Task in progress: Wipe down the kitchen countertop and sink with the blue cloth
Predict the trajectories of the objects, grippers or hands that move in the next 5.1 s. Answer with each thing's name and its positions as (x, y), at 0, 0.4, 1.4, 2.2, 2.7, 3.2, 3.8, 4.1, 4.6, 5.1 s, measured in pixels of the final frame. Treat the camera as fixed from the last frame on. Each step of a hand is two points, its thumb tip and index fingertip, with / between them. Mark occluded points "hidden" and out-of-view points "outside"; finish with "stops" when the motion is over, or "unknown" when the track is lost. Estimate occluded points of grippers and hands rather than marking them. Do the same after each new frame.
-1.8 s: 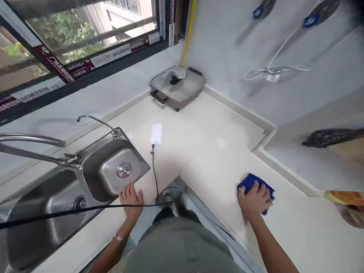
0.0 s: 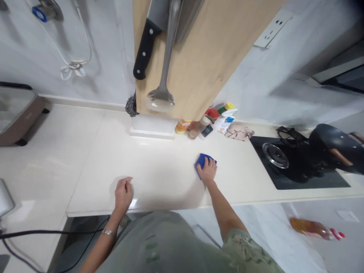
blue cloth: (205, 162) (167, 158) (187, 186) (206, 170) (208, 176) stops
white spray bottle: (215, 126) (215, 126) (215, 126) (215, 126) (216, 129) (217, 132) (175, 156) (148, 167) (150, 171) (149, 177)
left hand: (127, 183)/(132, 179) (127, 171)/(130, 167) (79, 173)/(76, 168) (83, 174)/(76, 168) (82, 173)/(77, 167) (82, 173)/(76, 168) (88, 174)/(84, 169) (132, 191)/(130, 170) (134, 205)/(128, 183) (138, 212)/(133, 193)
right hand: (198, 164)/(205, 158) (161, 165)/(165, 154) (179, 191)/(185, 179) (200, 171)/(205, 164) unknown

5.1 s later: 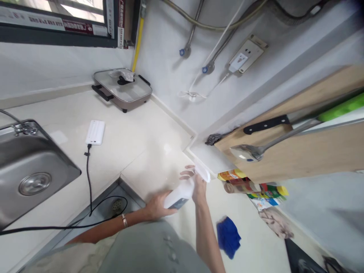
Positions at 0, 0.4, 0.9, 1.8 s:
white spray bottle: (185, 191) (180, 188) (178, 187) (178, 164)
left hand: (176, 213)/(176, 194) (173, 211)/(174, 193) (171, 209)/(171, 190) (171, 185)/(169, 171)
right hand: (197, 175)/(191, 167) (191, 170)/(183, 168) (189, 169)/(182, 167) (189, 145)/(182, 147)

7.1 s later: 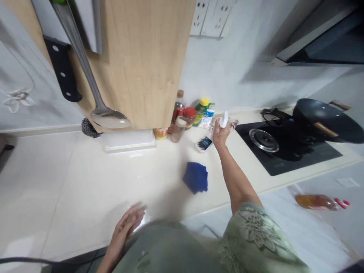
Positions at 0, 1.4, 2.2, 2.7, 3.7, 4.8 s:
blue cloth: (196, 177) (196, 177) (196, 177) (196, 177) (196, 177) (162, 166)
white spray bottle: (213, 135) (200, 138) (115, 182) (55, 187) (78, 136) (76, 131)
left hand: (135, 214)/(139, 208) (130, 213)/(135, 209) (109, 233)/(122, 222) (91, 249)/(107, 233) (88, 249)/(104, 236) (122, 241)/(130, 231)
right hand: (218, 118)/(221, 119) (196, 127)/(202, 129) (118, 178)/(127, 169) (68, 184)/(80, 173) (71, 127)/(85, 122) (154, 168)/(160, 159)

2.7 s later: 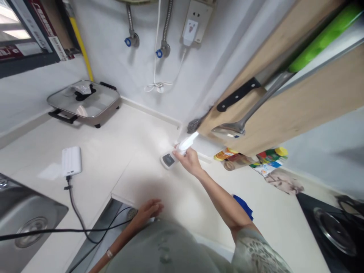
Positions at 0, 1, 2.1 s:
blue cloth: (243, 206) (243, 206) (217, 180)
white spray bottle: (178, 151) (172, 121) (180, 118)
left hand: (158, 205)/(160, 202) (152, 203)/(155, 202) (181, 216)/(177, 214)
right hand: (174, 152)/(176, 149) (169, 112)/(176, 113) (205, 177)/(212, 172)

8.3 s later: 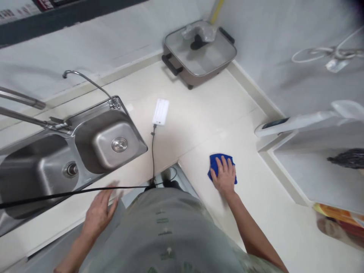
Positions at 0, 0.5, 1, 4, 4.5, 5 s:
blue cloth: (222, 167) (182, 139) (180, 160) (226, 156) (242, 114) (225, 89)
left hand: (118, 198)/(117, 186) (106, 182)/(102, 174) (107, 182)/(102, 174) unknown
right hand: (211, 169)/(216, 158) (172, 141)/(177, 130) (178, 173)/(171, 163) (216, 162)/(218, 150) (231, 114)/(238, 107) (213, 89)/(222, 81)

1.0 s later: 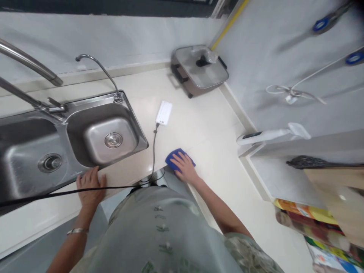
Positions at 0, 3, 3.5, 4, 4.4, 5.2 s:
blue cloth: (179, 159) (216, 158) (229, 126) (217, 103) (191, 112) (188, 127)
right hand: (176, 171)/(170, 161) (209, 164)/(210, 153) (221, 124)/(226, 119) (208, 102)/(215, 97) (183, 118)/(184, 107) (185, 135)/(180, 124)

